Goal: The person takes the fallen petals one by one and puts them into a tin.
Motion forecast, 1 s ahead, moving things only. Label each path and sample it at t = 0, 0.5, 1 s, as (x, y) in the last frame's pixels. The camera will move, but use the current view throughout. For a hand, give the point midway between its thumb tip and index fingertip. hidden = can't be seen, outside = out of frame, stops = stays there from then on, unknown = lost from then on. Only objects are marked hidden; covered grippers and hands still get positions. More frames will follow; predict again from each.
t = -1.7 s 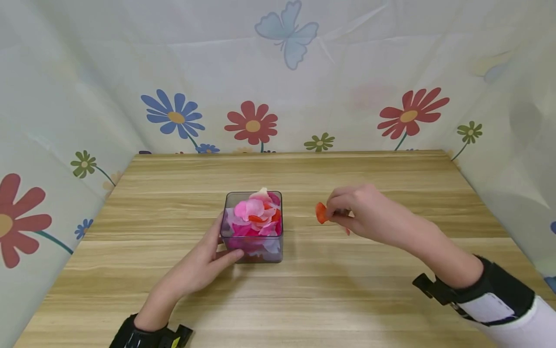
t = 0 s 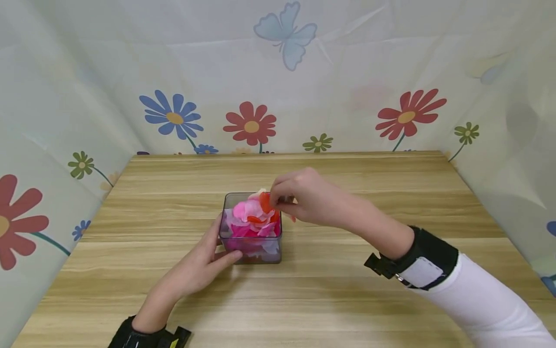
orange petal: (265, 202) (249, 203) hidden
right hand: (279, 209) (264, 210) unknown

